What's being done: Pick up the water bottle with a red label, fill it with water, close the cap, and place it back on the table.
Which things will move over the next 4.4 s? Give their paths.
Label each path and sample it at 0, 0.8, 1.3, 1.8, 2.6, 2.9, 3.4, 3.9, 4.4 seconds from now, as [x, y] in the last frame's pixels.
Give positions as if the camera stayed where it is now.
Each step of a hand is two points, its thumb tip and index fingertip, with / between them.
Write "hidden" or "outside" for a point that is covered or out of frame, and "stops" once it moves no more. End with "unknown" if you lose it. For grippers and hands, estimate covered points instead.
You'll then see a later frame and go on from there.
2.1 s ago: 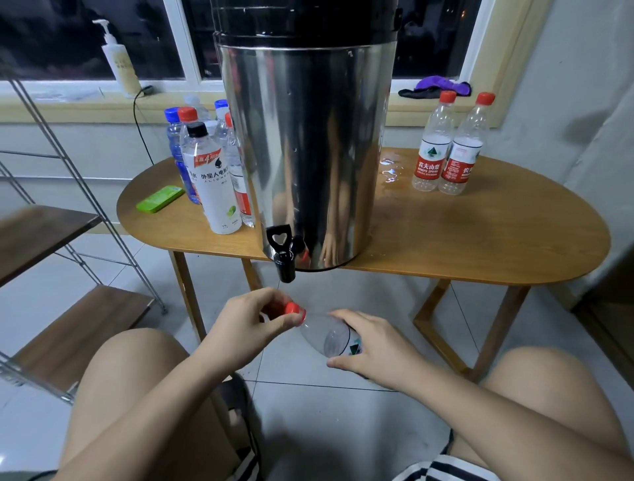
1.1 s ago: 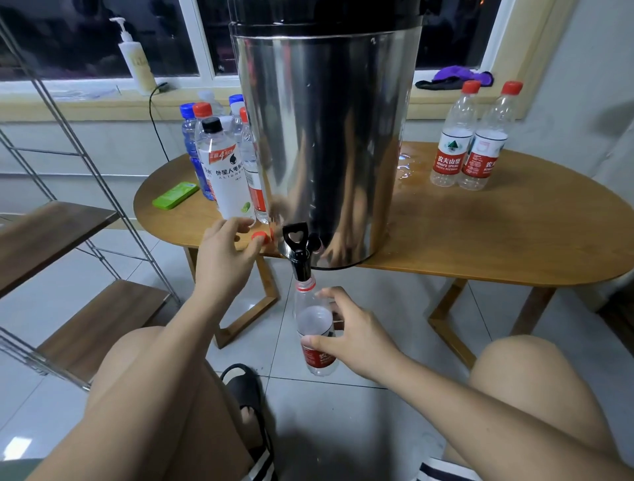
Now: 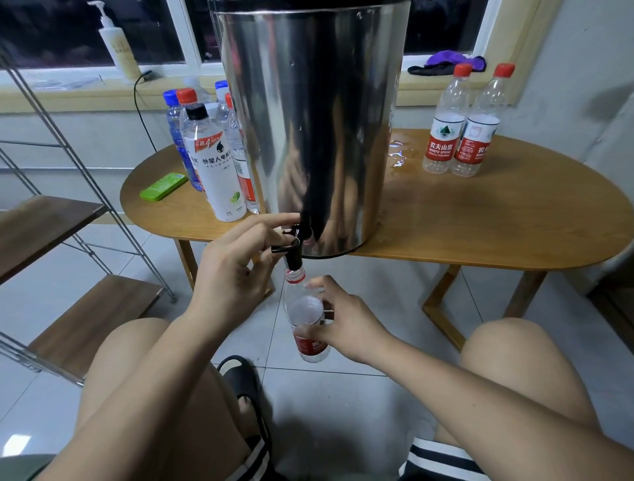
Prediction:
clear water bottle with red label: [306, 317] [306, 323] [307, 327] [309, 325] [310, 326] [309, 327] [310, 330] stops
left hand: [265, 249]/[276, 248] [298, 266]/[295, 239] [293, 257]/[296, 237] [282, 251]/[289, 231] [274, 250]/[287, 231] stops
right hand: [297, 330]/[308, 290] [295, 336]/[307, 294] [294, 338]/[309, 299] [295, 338]/[313, 299] [297, 338]/[312, 295] [295, 340]/[310, 299] [297, 343]/[310, 304] stops

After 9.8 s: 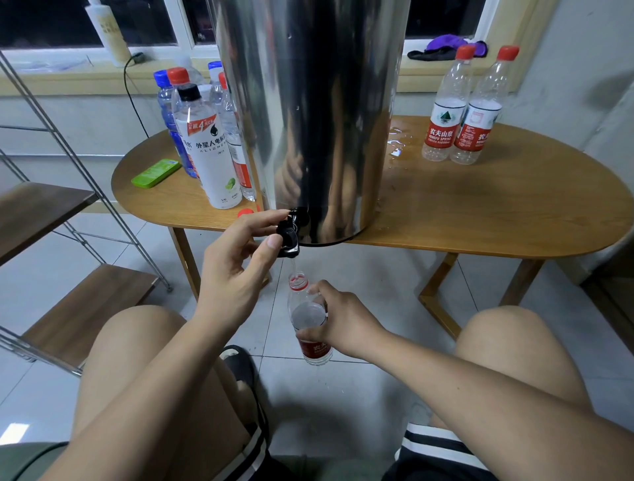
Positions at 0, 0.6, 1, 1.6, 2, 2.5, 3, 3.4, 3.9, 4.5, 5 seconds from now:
left hand: [272, 234]/[283, 217] [273, 234]/[283, 218] [273, 235]/[283, 219] [277, 238]/[282, 219] [278, 240]/[282, 219] [285, 244]/[280, 216] [298, 258]/[281, 214] [296, 255]/[282, 214] [297, 253]/[284, 215] [299, 253]/[288, 235] [292, 248]/[288, 238]

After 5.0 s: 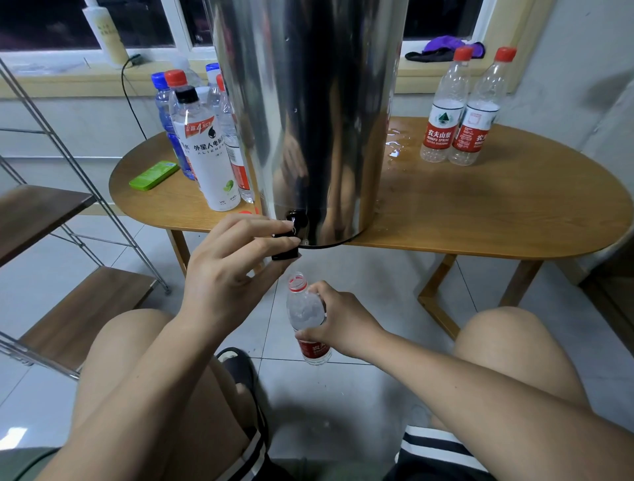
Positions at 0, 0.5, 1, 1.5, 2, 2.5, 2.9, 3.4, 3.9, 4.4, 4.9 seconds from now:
red bottle cap: [245, 212] [245, 212] [245, 212] [245, 212] [245, 212] [245, 212] [245, 212] [245, 214] [245, 216] [244, 217] [251, 231]
black dispenser tap lever: [285, 244] [285, 244] [285, 244] [285, 244] [284, 243] [284, 243] [284, 242] [282, 221] [280, 210] stops
left hand: [290, 250]/[286, 241] [291, 250]/[285, 241] [292, 250]/[286, 242] [291, 251]/[285, 241] [291, 250]/[287, 241] [290, 250]/[287, 241] [290, 249]/[287, 240] [281, 220]/[282, 213] [252, 192]/[265, 183] [246, 223]/[237, 211] [256, 233]/[255, 225]

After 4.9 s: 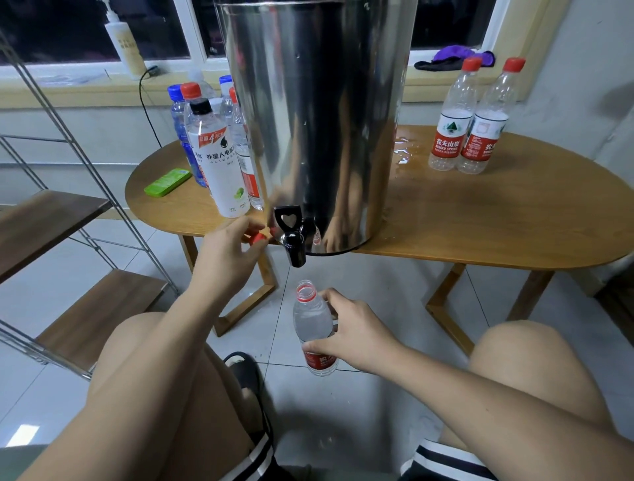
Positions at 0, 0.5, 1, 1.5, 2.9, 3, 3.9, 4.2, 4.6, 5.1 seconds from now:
clear water bottle with red label: [315, 330] [314, 340] [319, 342] [321, 342] [332, 319] [334, 317] [226, 194] [234, 173] [239, 162] [239, 160]
red bottle cap: [260, 238] [291, 294] [296, 305] [291, 306] [330, 271] [337, 269] [207, 128] [213, 109] [223, 99] [225, 100]
left hand: [265, 239]/[264, 232] [299, 302]/[293, 285] [306, 314]/[307, 297] [304, 313]/[302, 299] [342, 353]/[334, 306] [343, 348]/[331, 302] [250, 223]/[229, 198] [258, 199]/[221, 173] [258, 192]/[224, 168] [273, 243]/[259, 238]
right hand: [305, 346]/[315, 310] [302, 355]/[314, 318] [307, 361]/[318, 317] [313, 360]/[322, 319] [317, 334]/[330, 294] [319, 334]/[332, 290] [334, 321]/[340, 296] [335, 325]/[338, 303] [335, 325]/[337, 304] [358, 287]/[363, 272]

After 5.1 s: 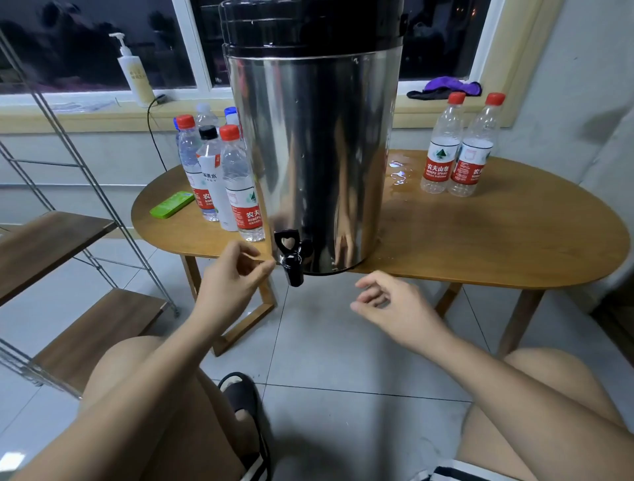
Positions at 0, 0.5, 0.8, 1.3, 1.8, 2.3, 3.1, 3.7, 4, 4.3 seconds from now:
clear water bottle with red label: [475, 148] [475, 148] [475, 146] [475, 147] [475, 166] [390, 274] [374, 339] [375, 333] [373, 330] [371, 328]
red bottle cap: [495, 99] [495, 99] [494, 99] [493, 99] [507, 109] [397, 213] [345, 297] [341, 305] [337, 316] [331, 307]
left hand: [272, 263]/[259, 259] [330, 303]/[321, 303] [347, 313]/[340, 310] [362, 309]/[356, 306] [366, 311]/[361, 305] [373, 312]/[364, 283] [346, 315]/[355, 297] [340, 316]/[335, 312] [335, 310]/[324, 330] [334, 311]/[326, 316]
right hand: [354, 306]/[358, 291] [437, 197]/[445, 193] [456, 180]/[483, 175] [451, 179]/[476, 167] [442, 200]/[465, 186] [373, 329]/[382, 292] [374, 372]/[372, 333] [379, 362]/[367, 310] [380, 354]/[367, 304] [374, 351]/[364, 302]

